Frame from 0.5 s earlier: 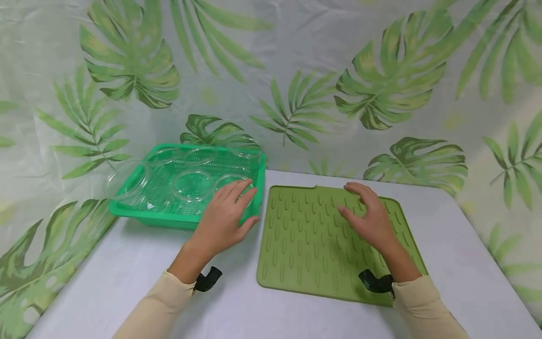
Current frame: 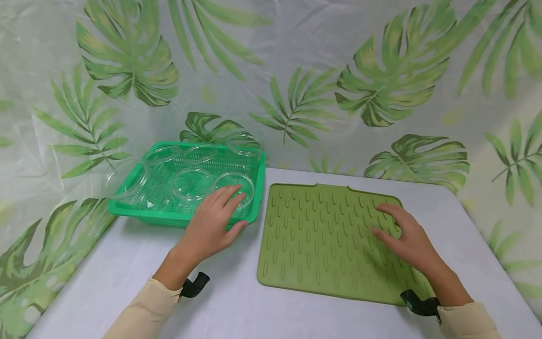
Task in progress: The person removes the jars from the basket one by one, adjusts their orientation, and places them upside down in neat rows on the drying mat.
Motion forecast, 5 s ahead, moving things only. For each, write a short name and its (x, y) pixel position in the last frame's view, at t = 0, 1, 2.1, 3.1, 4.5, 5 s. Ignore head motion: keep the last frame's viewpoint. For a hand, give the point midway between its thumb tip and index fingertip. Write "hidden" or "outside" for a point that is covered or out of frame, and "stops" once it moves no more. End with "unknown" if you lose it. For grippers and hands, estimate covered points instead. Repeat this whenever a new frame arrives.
clear plastic jar: (138, 186) (138, 186) (136, 187) (136, 184) (178, 149) (221, 155)
left hand: (251, 209) (148, 187) (128, 180) (132, 178) (183, 147) (228, 154)
right hand: (375, 217) (380, 220) (421, 276) stops

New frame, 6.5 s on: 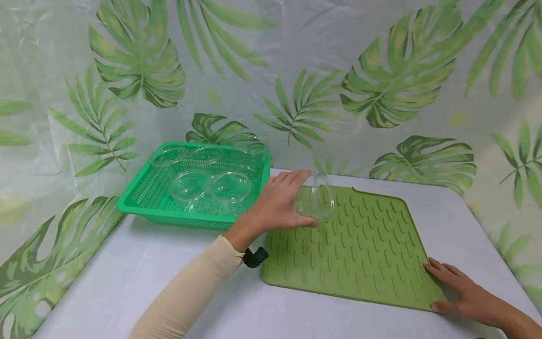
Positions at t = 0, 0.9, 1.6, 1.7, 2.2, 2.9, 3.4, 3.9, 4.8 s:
left hand: (317, 197) (319, 199) (321, 202) (322, 203) (322, 205) (303, 189) (299, 189) (298, 189) (307, 188)
right hand: (426, 279) (412, 249) (341, 202) (334, 202) (326, 204) (343, 198) (342, 198) (334, 204) (333, 211)

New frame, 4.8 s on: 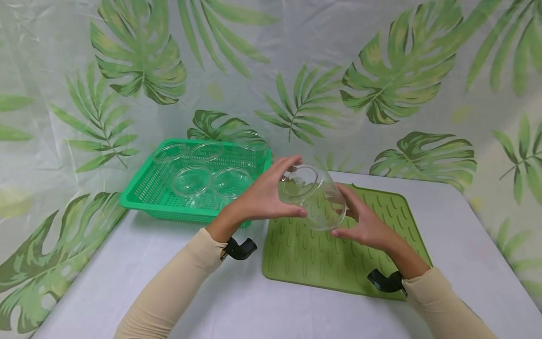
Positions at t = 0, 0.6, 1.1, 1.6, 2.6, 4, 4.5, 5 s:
clear plastic jar: (313, 196) (303, 193) (301, 190) (312, 186) (349, 187) (392, 197) stops
left hand: (308, 184) (299, 183) (299, 179) (312, 176) (353, 176) (391, 193) stops
right hand: (333, 207) (403, 254) (420, 281) (420, 276) stops

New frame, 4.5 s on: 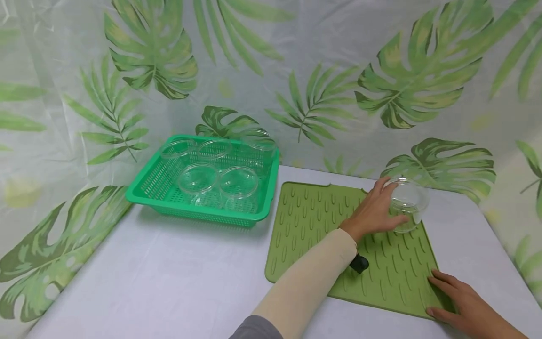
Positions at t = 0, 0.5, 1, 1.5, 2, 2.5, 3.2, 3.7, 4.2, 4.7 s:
left hand: (406, 198) (407, 203) (408, 202) (407, 198) (394, 185) (353, 185) (277, 183) (273, 167) (269, 140) (263, 134)

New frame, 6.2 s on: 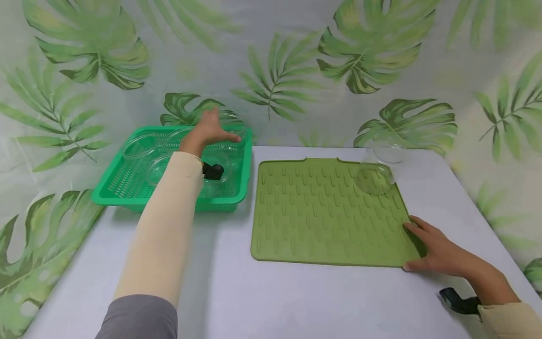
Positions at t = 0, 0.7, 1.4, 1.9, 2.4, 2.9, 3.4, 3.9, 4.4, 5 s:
clear plastic jar: (231, 139) (228, 133) (220, 119) (217, 124) (221, 145) (226, 147) (230, 149) (229, 150) (232, 154) (248, 162)
left hand: (233, 123) (231, 124) (224, 110) (219, 117) (222, 141) (229, 143) (234, 146) (238, 149) (240, 153) (257, 157)

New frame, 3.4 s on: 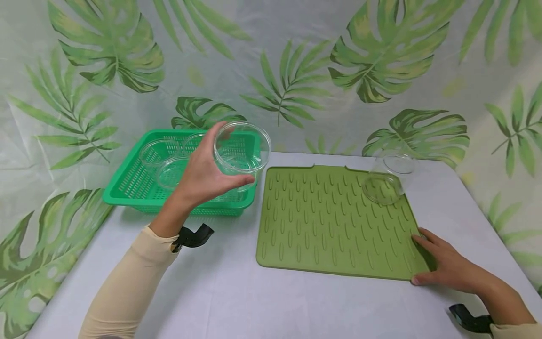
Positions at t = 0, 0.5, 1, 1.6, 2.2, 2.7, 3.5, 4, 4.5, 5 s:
clear plastic jar: (240, 153) (240, 155) (243, 158) (258, 167) (297, 190) (307, 198) (304, 199) (306, 194) (300, 193) (304, 195)
left hand: (245, 150) (249, 153) (251, 158) (267, 162) (307, 189) (319, 196) (316, 197) (313, 194) (311, 191) (316, 194)
right hand: (413, 254) (414, 254) (413, 255) (414, 255) (413, 255) (414, 254) (413, 248) (417, 252) (404, 234) (354, 195)

